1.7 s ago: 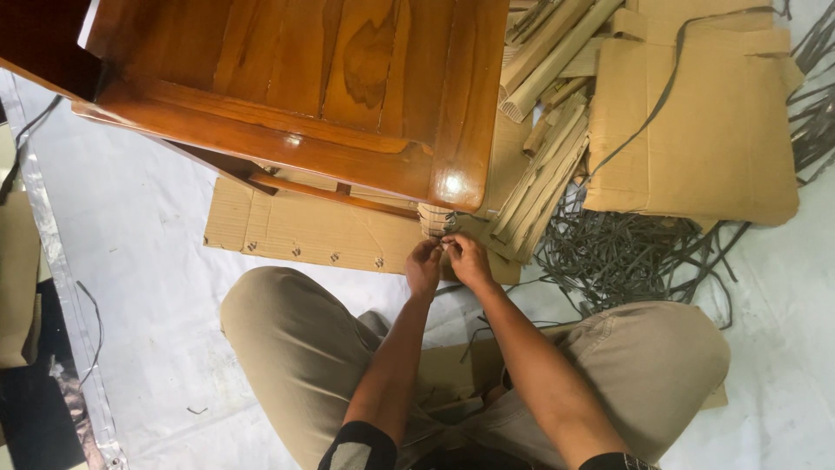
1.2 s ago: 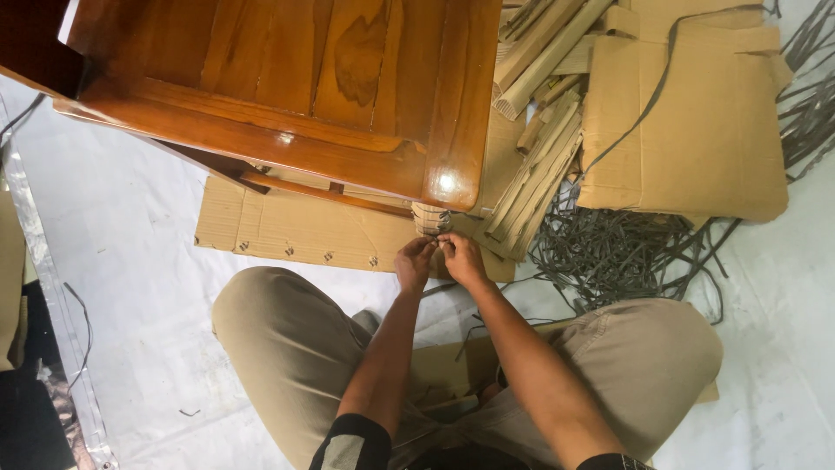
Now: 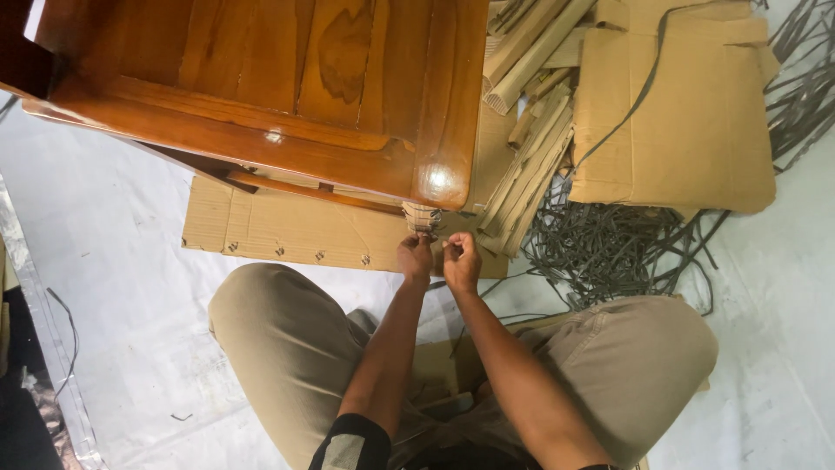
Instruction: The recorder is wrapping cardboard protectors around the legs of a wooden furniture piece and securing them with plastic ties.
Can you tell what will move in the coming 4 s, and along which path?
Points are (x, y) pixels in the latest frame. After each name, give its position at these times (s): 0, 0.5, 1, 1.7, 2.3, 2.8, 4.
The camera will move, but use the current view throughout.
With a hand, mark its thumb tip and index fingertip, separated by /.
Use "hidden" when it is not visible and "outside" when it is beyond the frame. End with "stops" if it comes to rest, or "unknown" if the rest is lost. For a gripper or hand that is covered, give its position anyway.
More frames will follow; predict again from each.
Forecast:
varnished wooden chair: (260, 67) (260, 67) (260, 67) (260, 67) (260, 67) (257, 51) (289, 75)
left hand: (428, 234)/(431, 237) (428, 233)/(430, 235) (439, 235)/(435, 238) (422, 243)/(419, 241) (368, 210)/(373, 186) (373, 210)/(365, 196) (421, 205)/(399, 200)
right hand: (444, 242)/(450, 240) (442, 245)/(446, 243) (441, 255)/(438, 252) (446, 258)/(450, 250) (414, 221)/(447, 190) (431, 202)/(449, 192) (469, 176)/(495, 183)

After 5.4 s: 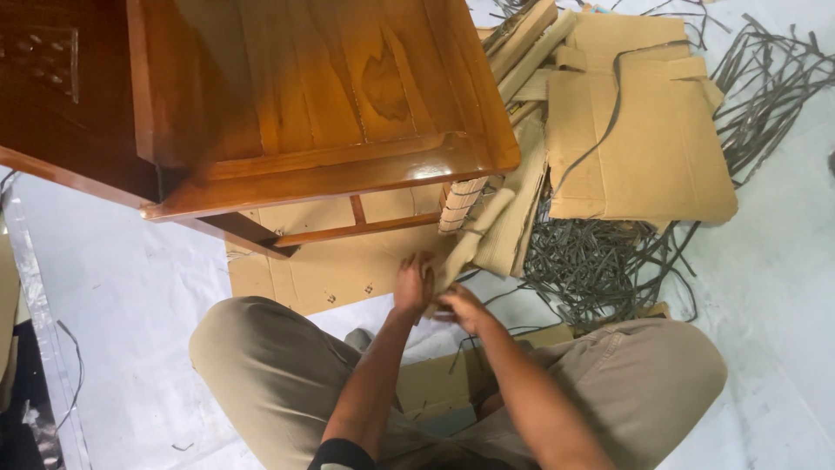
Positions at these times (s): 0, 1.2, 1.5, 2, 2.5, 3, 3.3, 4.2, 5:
folded cardboard strip: (467, 248) (379, 248) (367, 236) (366, 229) (364, 231) (358, 239) (365, 246) stops
left hand: (430, 268)/(433, 259) (343, 254)/(344, 243) (325, 232)/(326, 226) (324, 228)/(327, 217) (351, 238)/(348, 223) (383, 255)/(382, 218) (449, 281)/(452, 276) (496, 330)/(497, 328) (510, 311)/(512, 308)
right hand: (436, 299)/(441, 286) (430, 252)/(425, 244) (417, 238)/(407, 221) (408, 235)/(392, 212) (409, 231)/(399, 211) (414, 251)/(405, 233) (475, 277)/(471, 270) (567, 302)/(567, 298) (559, 298)/(561, 282)

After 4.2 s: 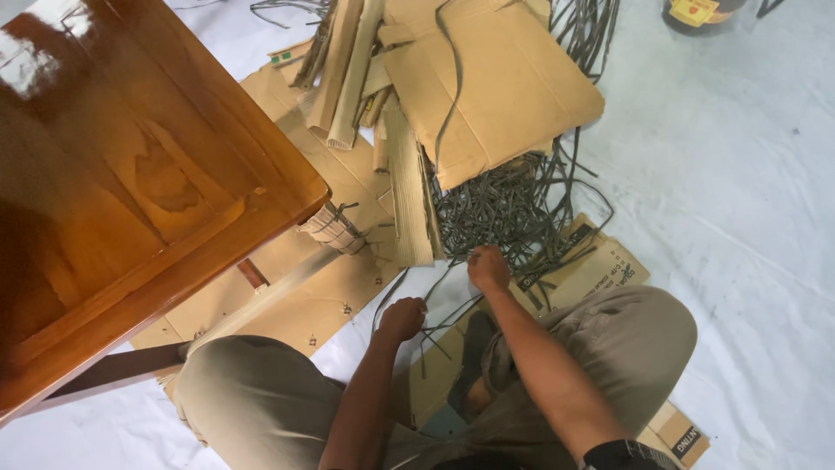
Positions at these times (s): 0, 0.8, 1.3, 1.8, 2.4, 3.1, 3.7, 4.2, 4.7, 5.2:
black plastic tie: (441, 277) (436, 283) (404, 282) (372, 288) (308, 293) (324, 276) (318, 277) (310, 277) (317, 261) (295, 252)
left hand: (419, 315)/(422, 312) (419, 294)/(422, 289) (400, 271)/(401, 272) (373, 290)/(369, 287) (327, 309)/(327, 313) (307, 269)/(294, 249) (313, 269)/(305, 258) (298, 247)/(291, 249) (308, 246)/(309, 250) (311, 253)/(313, 255)
right hand: (472, 257)/(474, 252) (455, 261)/(453, 245) (410, 296)/(402, 295) (362, 279)/(366, 275) (314, 301)/(320, 296) (338, 291)/(340, 293) (318, 266)/(319, 267) (311, 270)/(312, 271) (309, 263)/(315, 262) (282, 235)/(283, 240)

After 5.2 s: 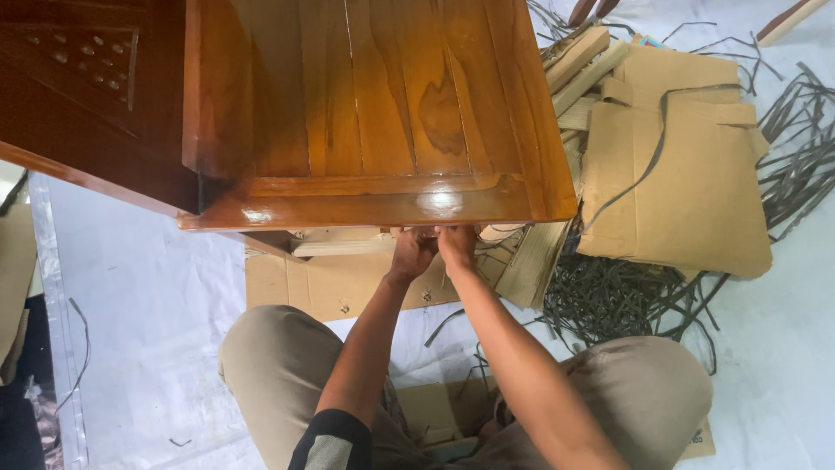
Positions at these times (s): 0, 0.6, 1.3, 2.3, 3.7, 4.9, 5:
black plastic tie: (437, 235) (439, 240) (443, 250) (444, 254) (455, 255) stops
right hand: (443, 217)/(439, 221) (441, 227)/(438, 229) (449, 259)/(453, 247) (441, 261)/(444, 264) (445, 268)/(444, 264) (456, 260)/(463, 260) (455, 260)/(460, 258)

